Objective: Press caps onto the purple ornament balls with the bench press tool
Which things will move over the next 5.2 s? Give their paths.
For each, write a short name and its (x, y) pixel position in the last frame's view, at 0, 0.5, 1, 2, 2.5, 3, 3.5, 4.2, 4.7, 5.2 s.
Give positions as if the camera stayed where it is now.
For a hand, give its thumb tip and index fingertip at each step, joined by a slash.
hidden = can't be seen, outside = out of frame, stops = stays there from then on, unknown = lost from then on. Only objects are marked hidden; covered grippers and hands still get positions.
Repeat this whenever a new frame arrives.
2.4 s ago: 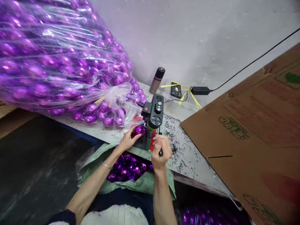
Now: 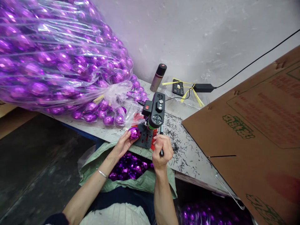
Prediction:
black press lever handle: (161, 151) (161, 152) (161, 152) (157, 153) (157, 152) (168, 146) (162, 151) stops
purple ornament ball: (134, 133) (142, 131) (146, 134) (147, 134) (147, 134) (145, 134) hidden hidden hidden hidden
purple ornament ball: hidden hidden hidden hidden hidden hidden hidden (122, 110) (140, 130) (146, 133)
left hand: (132, 131)/(135, 129) (144, 136)/(141, 126) (148, 139)/(146, 128) (147, 139)/(147, 127) (147, 139)/(146, 127) (147, 140)/(145, 127) (131, 128)/(135, 121) (123, 109)/(120, 104) (142, 133)/(139, 126) (148, 138)/(144, 128)
right hand: (159, 140)/(153, 145) (158, 140)/(152, 145) (159, 141)/(152, 144) (157, 145)/(150, 147) (157, 145)/(150, 148) (165, 134)/(158, 142) (160, 140)/(153, 146) stops

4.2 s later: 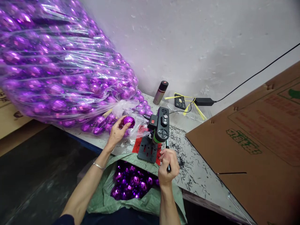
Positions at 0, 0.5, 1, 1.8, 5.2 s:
black press lever handle: (168, 167) (169, 167) (168, 167) (160, 168) (168, 167)
purple ornament ball: (128, 122) (145, 143) (151, 146) (152, 147) hidden
left hand: (129, 122)/(127, 117) (147, 146)/(144, 138) (153, 151)/(149, 140) (153, 151)/(149, 140) (134, 117)/(135, 117)
right hand: (166, 155)/(159, 161) (167, 154)/(160, 160) (167, 155)/(160, 161) (161, 160)/(155, 163) (166, 154)/(160, 162)

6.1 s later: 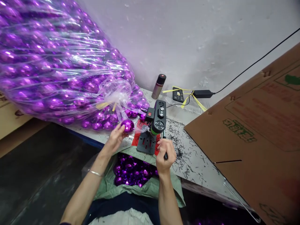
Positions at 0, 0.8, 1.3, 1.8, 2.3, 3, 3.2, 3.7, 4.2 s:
purple ornament ball: (127, 126) (149, 139) (149, 139) (150, 139) (149, 139) hidden hidden hidden hidden
purple ornament ball: hidden hidden hidden hidden hidden hidden hidden (134, 127) (146, 138)
left hand: (125, 125)/(128, 124) (150, 143)/(148, 133) (151, 144)/(148, 134) (151, 144)/(148, 134) (151, 143)/(148, 133) (133, 123)/(133, 123) (131, 132)/(132, 126) (133, 124)/(134, 119) (149, 142)/(145, 133)
right hand: (163, 143)/(157, 150) (165, 142)/(158, 148) (160, 148)/(154, 152) (160, 150)/(154, 153) (163, 146)/(156, 151) (162, 144)/(156, 151) (162, 145)/(156, 150) (163, 144)/(157, 151) (165, 140)/(159, 148)

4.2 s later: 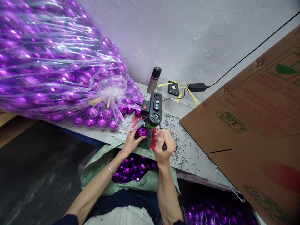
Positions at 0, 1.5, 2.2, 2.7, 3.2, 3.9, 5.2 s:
black press lever handle: (164, 146) (156, 150) (160, 148) (159, 149) (166, 143) (164, 147) (157, 151)
purple ornament ball: (142, 132) (145, 133) (140, 161) hidden hidden hidden hidden
purple ornament ball: hidden hidden hidden (127, 108) (135, 128) (146, 133) (147, 134)
left hand: (145, 137)/(141, 128) (148, 137)/(145, 128) (134, 132)/(134, 124) (130, 110)/(126, 104) (136, 126)/(133, 123) (147, 138)/(145, 128) (146, 138)/(144, 129)
right hand: (161, 134)/(155, 141) (155, 144)/(149, 146) (159, 138)/(152, 145) (158, 138)/(152, 145) (162, 130)/(157, 140) (161, 135)/(155, 141) (155, 144)/(150, 147)

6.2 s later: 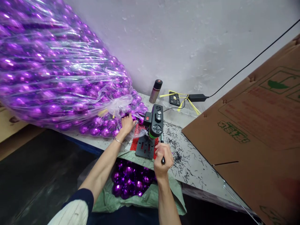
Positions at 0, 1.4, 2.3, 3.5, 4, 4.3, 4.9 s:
purple ornament ball: hidden (149, 142) (148, 143) (147, 143) (144, 159) hidden hidden
left hand: (135, 121)/(131, 115) (151, 146)/(148, 136) (148, 148)/(146, 138) (149, 147)/(146, 138) (146, 163)/(141, 145) (141, 123)/(140, 123) (140, 125)/(140, 119)
right hand: (161, 148)/(154, 155) (162, 145)/(157, 150) (159, 153)/(152, 155) (157, 154)/(151, 158) (163, 146)/(157, 153) (161, 148)/(155, 155) (161, 149)/(154, 155)

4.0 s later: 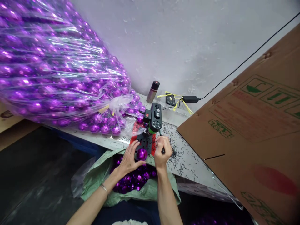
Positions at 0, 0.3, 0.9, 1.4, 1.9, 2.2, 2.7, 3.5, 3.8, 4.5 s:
black press lever handle: (163, 150) (161, 151) (160, 152) (167, 145) (165, 148) (165, 149) (164, 151) (159, 155) (158, 155) (162, 153)
purple ornament ball: (140, 119) (140, 120) (139, 118) (132, 125) (143, 137) (145, 138) stops
left hand: (144, 158)/(140, 141) (139, 121)/(138, 121) (138, 123)/(138, 117) (129, 124)/(131, 124) (145, 143)/(140, 134) (147, 144)/(143, 134) (147, 145)/(144, 135) (148, 146)/(146, 135) stops
right hand: (162, 139)/(156, 146) (160, 141)/(154, 148) (159, 142)/(154, 148) (164, 134)/(158, 142) (162, 136)/(157, 143) (162, 138)/(157, 144) (161, 140)/(155, 146) (158, 147)/(152, 150) (158, 148)/(152, 151) (161, 143)/(155, 148)

